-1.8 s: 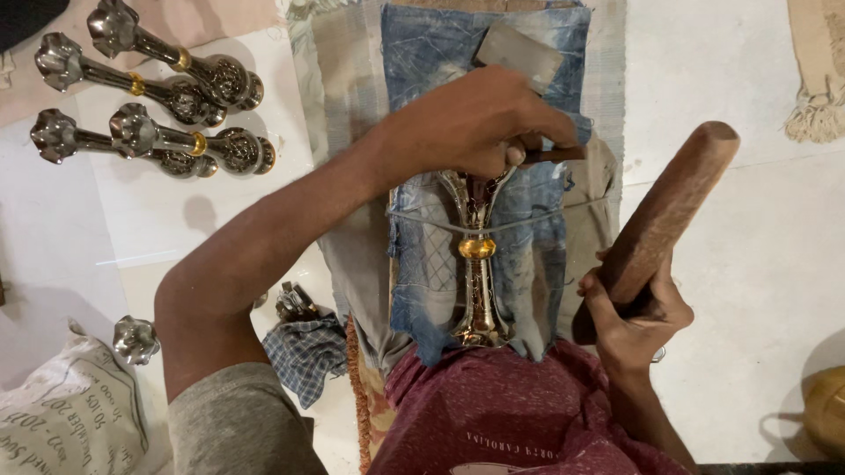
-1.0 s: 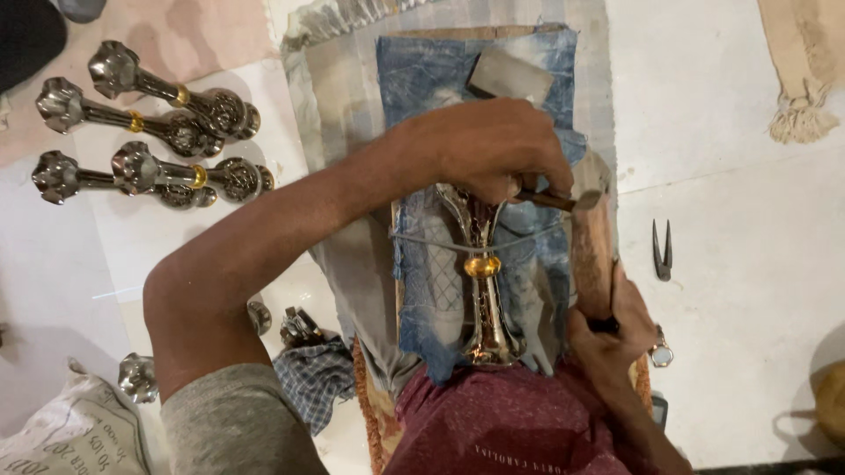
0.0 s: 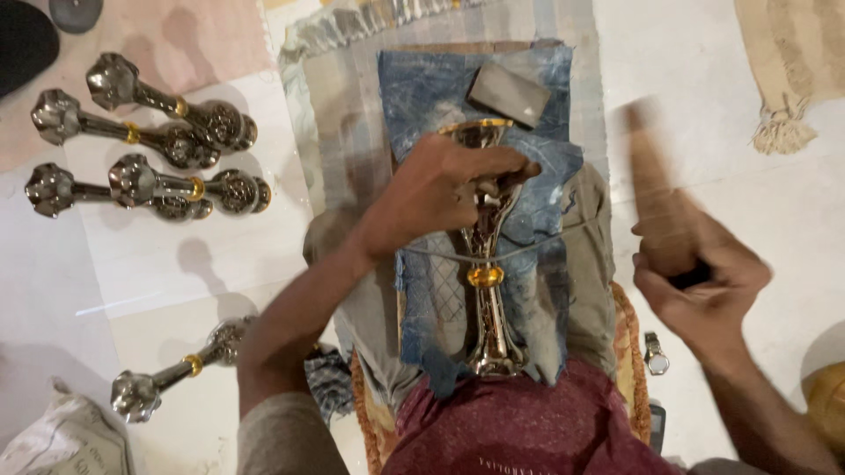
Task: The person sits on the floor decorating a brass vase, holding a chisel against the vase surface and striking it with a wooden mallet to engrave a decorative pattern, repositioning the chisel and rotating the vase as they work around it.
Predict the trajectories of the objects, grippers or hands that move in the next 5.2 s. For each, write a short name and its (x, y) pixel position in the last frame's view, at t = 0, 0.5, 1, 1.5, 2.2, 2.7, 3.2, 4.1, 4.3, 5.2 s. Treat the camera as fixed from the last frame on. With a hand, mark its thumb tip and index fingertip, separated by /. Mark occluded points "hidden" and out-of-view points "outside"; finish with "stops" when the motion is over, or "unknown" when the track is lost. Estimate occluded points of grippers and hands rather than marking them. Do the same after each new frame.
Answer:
wooden mallet stick: (664, 218) (625, 154) (603, 206) (630, 236) (599, 298) (634, 252) (610, 196) (596, 230) (659, 214) (598, 291)
small metal chisel: (512, 178) (459, 188) (474, 166) (525, 184) (525, 220) (505, 200) (453, 204) (495, 192) (504, 196) (518, 235)
left hand: (508, 178)/(532, 162) (448, 184)/(467, 156) (476, 182)/(492, 167) (502, 189)/(543, 170) (514, 213)/(548, 218) (504, 199)/(516, 190) (448, 204)/(457, 173) (473, 210)/(504, 167) (481, 217)/(511, 177) (503, 222)/(532, 227)
right hand: (641, 264)/(663, 194) (675, 200)/(593, 122) (585, 248)/(590, 194) (601, 281)/(627, 235) (581, 307)/(599, 284) (625, 293)/(646, 238) (663, 245)/(603, 170) (592, 283)/(605, 223) (632, 276)/(652, 218) (604, 309)/(628, 283)

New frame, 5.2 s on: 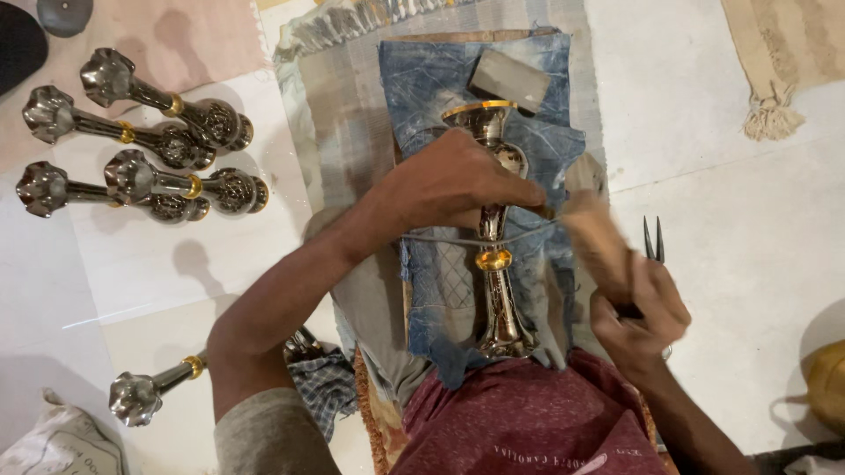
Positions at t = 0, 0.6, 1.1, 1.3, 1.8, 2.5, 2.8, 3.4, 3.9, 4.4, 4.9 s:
wooden mallet stick: (610, 264) (641, 216) (585, 178) (606, 182) (649, 210) (589, 274) (626, 264) (605, 187) (588, 201) (603, 227) (620, 255)
small metal chisel: (531, 207) (487, 190) hidden hidden hidden (521, 226) (497, 218) hidden hidden hidden (496, 216)
left hand: (515, 196)/(546, 198) (466, 188)/(493, 175) (449, 205)/(458, 187) (452, 195)/(466, 182) (476, 208)/(494, 179) (510, 197)/(537, 212) (474, 192)/(506, 200) (447, 207)/(458, 194) (460, 208)/(472, 185) (466, 214)/(484, 197) (480, 213)/(513, 197)
right hand: (616, 282)/(641, 251) (641, 252)/(640, 194) (659, 206)/(566, 157) (662, 222)/(588, 154) (657, 236)/(637, 184) (597, 275)/(617, 259) (630, 266)/(632, 240) (659, 221)/(571, 169) (626, 229)/(594, 185) (643, 257)/(615, 209) (635, 283)/(643, 250)

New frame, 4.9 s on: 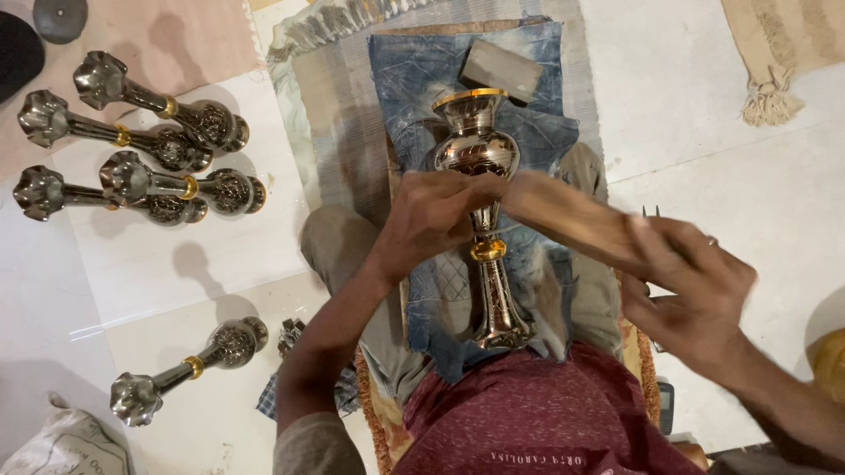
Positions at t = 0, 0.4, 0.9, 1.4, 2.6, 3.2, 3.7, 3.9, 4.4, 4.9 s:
wooden mallet stick: (614, 237) (612, 239) (601, 188) (570, 194) (620, 216) (580, 195) (606, 201) (608, 195) (618, 214) (612, 204)
small metal chisel: (488, 202) (476, 199) hidden hidden hidden hidden hidden hidden hidden (462, 205)
left hand: (472, 199)/(504, 181) (458, 193)/(486, 175) (455, 207)/(458, 191) (455, 203)/(447, 204) (465, 208)/(470, 185) (451, 205)/(449, 190) (468, 212)/(465, 197) (450, 221)/(462, 199) (461, 225)/(466, 205) (464, 199)/(475, 193)
right hand: (630, 266)/(637, 231) (624, 263)/(634, 232) (637, 222)/(560, 170) (608, 220)/(530, 169) (631, 241)/(631, 190) (609, 216)/(564, 168) (593, 221)/(535, 174) (626, 201)/(595, 171) (631, 226)/(609, 197) (631, 231)/(610, 183)

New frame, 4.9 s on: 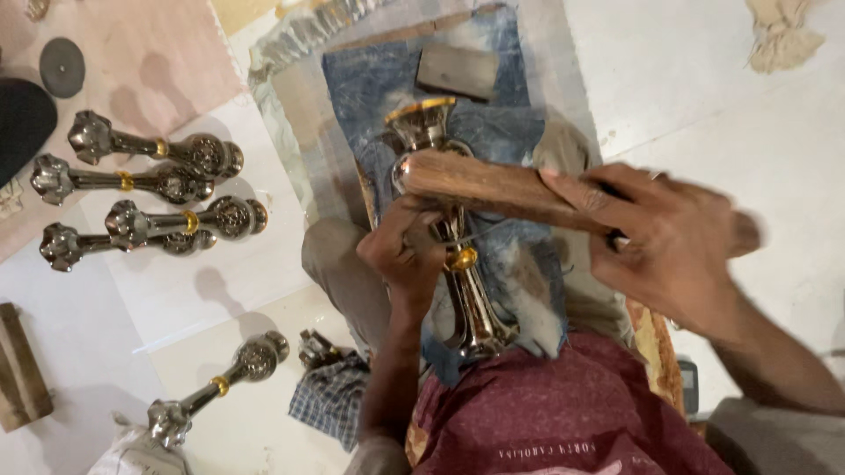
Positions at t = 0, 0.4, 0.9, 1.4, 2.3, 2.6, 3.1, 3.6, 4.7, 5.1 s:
wooden mallet stick: (574, 202) (532, 200) (498, 223) (518, 377) (600, 252) (573, 246) (599, 238) (596, 158) (606, 112) (606, 178)
small metal chisel: (425, 219) (422, 214) (382, 205) (370, 217) (504, 160) (507, 172) (500, 169) (460, 150) (418, 181) (460, 142)
left hand: (427, 212)/(435, 206) (414, 215)/(422, 207) (408, 211)/(378, 202) (391, 220)/(371, 202) (469, 155)/(521, 141) (465, 175)/(512, 160) (464, 164)/(513, 159) (440, 168)/(473, 129) (426, 184)/(428, 146) (446, 162)/(473, 132)
right hand: (600, 226)/(566, 182) (571, 239)/(543, 177) (539, 233)/(467, 192) (528, 372)/(524, 322) (574, 304)/(579, 279) (568, 294)/(588, 238) (585, 263)/(602, 227) (636, 206)/(635, 120) (617, 134)/(537, 77) (621, 232)/(614, 162)

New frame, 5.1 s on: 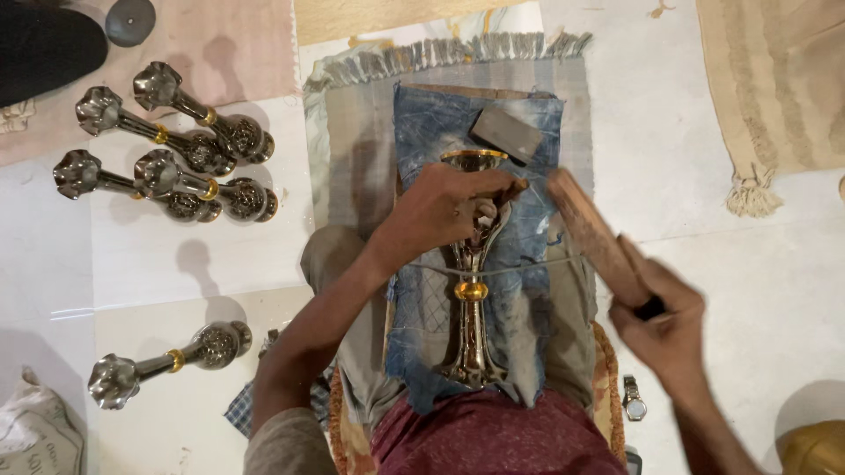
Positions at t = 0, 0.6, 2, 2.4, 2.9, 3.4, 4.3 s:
wooden mallet stick: (610, 257) (598, 259) (575, 184) (530, 183) (616, 218) (603, 267) (590, 252)
small metal chisel: (506, 193) (507, 206) (444, 235) (445, 221) (470, 219) (501, 229) (492, 205)
left hand: (487, 206)/(521, 187) (490, 207)/(528, 195) (446, 215)/(455, 199) (446, 220)/(452, 200) (471, 218)/(489, 188) (481, 223)/(508, 215) (475, 208)/(502, 190)
right hand: (613, 307)/(620, 246) (611, 298)/(636, 247) (581, 223)/(478, 159) (581, 223)/(504, 148) (626, 255)/(592, 177) (613, 298)/(622, 253) (574, 288)/(601, 237)

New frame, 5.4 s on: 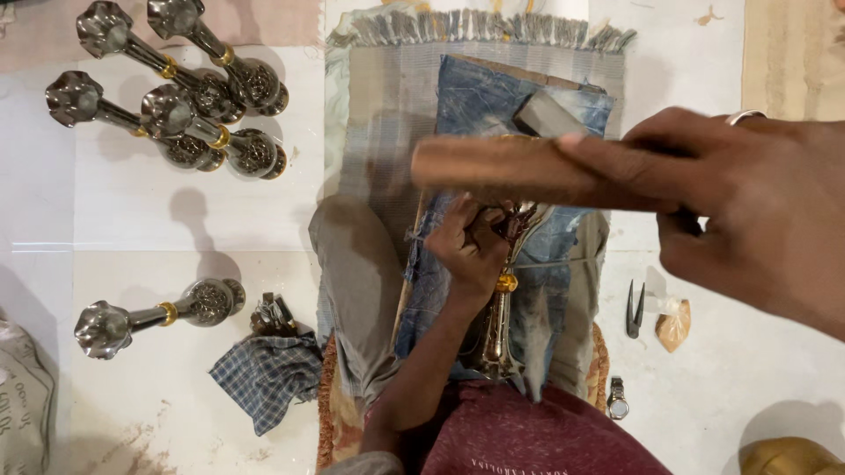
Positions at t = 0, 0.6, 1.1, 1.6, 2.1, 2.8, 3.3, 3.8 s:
wooden mallet stick: (621, 174) (630, 210) (683, 283) (593, 323) (504, 396) (671, 259) (647, 239) (618, 232)
small metal chisel: (478, 215) (504, 221) (526, 226) (526, 257) (486, 182) (524, 207) hidden hidden
left hand: (487, 213)/(494, 191) (484, 223)/(499, 199) (505, 228)/(537, 212) (528, 233)/(548, 245) (494, 187)/(508, 176) (496, 211)/(542, 186) (487, 214)/(510, 194) (477, 237)/(481, 217)
right hand: (665, 205)/(575, 133) (661, 245)/(591, 172) (661, 309)/(681, 264) (588, 323)/(610, 308) (517, 402)/(516, 373) (633, 307)/(673, 262) (677, 284)/(629, 210) (675, 266)/(583, 207)

